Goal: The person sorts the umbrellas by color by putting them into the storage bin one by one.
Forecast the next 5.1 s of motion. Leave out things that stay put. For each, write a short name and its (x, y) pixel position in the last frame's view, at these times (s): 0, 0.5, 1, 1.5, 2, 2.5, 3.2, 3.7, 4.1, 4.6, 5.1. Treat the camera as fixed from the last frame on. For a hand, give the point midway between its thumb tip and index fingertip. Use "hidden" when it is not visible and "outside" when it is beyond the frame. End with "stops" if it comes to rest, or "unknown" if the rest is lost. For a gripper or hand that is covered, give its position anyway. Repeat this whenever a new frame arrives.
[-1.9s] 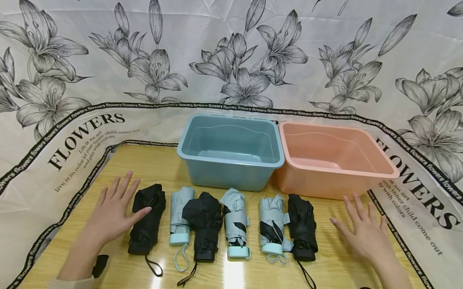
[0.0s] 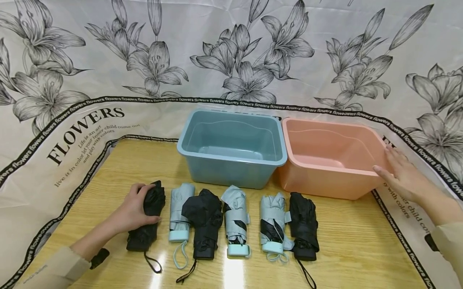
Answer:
black folded umbrella: (147, 216) (147, 212) (150, 192) (156, 159) (194, 126) (237, 118) (257, 137) (255, 144) (257, 151) (260, 153) (254, 153)
left hand: (167, 201) (163, 196) (160, 175) (162, 144) (197, 112) (240, 105) (266, 128) (264, 138) (265, 149) (267, 153) (271, 143)

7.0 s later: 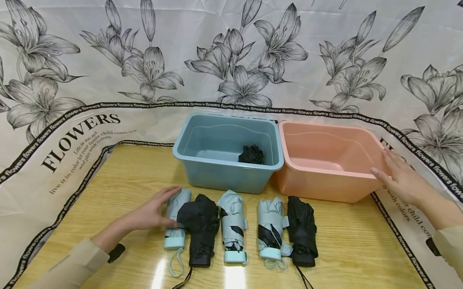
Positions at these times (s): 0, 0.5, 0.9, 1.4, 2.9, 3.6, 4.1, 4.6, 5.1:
light blue folded umbrella: (175, 218) (174, 217) (173, 219) (167, 220) (164, 170) (226, 150) (266, 136) (301, 133) (311, 137)
left hand: (188, 204) (191, 206) (191, 206) (182, 203) (168, 157) (225, 134) (262, 121) (298, 116) (320, 128)

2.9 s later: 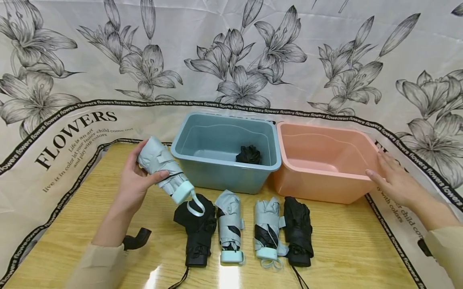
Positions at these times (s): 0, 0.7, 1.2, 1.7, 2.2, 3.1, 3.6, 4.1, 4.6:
light blue folded umbrella: (164, 169) (226, 150) (265, 136) (299, 134) (309, 138) (304, 160) (299, 160) stops
left hand: (166, 156) (225, 134) (261, 121) (297, 118) (318, 129) (312, 158) (317, 149) (330, 145) (327, 142)

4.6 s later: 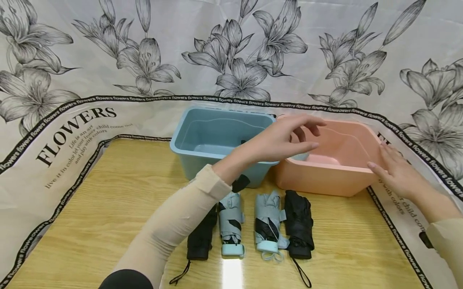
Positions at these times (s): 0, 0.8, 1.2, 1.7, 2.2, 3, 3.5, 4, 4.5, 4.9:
black folded umbrella: (202, 234) (202, 234) (202, 234) (204, 225) (204, 226) (201, 227) (197, 222) (199, 196) (211, 144) (218, 117)
left hand: (327, 136) (218, 174) (208, 196) (213, 206) (216, 210) (214, 211) (211, 204) (209, 179) (214, 132) (217, 103)

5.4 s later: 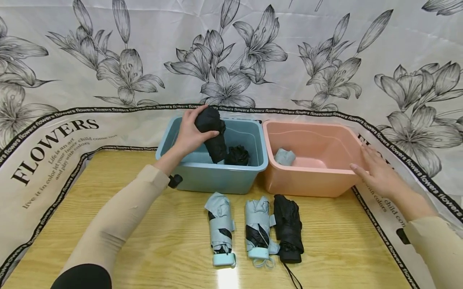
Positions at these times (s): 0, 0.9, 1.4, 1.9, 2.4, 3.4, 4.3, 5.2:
black folded umbrella: (213, 134) (220, 151) (216, 154) (212, 155) stops
left hand: (221, 118) (230, 146) (223, 149) (225, 145) (227, 136) (227, 187) (232, 209) (235, 210)

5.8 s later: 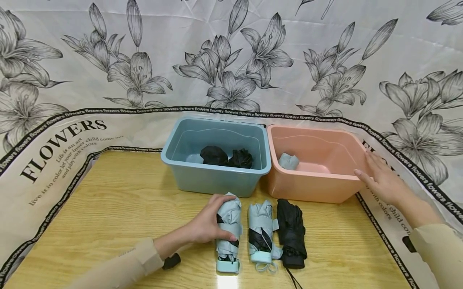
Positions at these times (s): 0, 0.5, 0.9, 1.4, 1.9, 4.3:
light blue and black folded umbrella: (229, 233) (235, 230) (245, 218) (276, 176) (301, 137) (307, 163)
left hand: (243, 216) (250, 217) (258, 204) (284, 161) (305, 120) (316, 160)

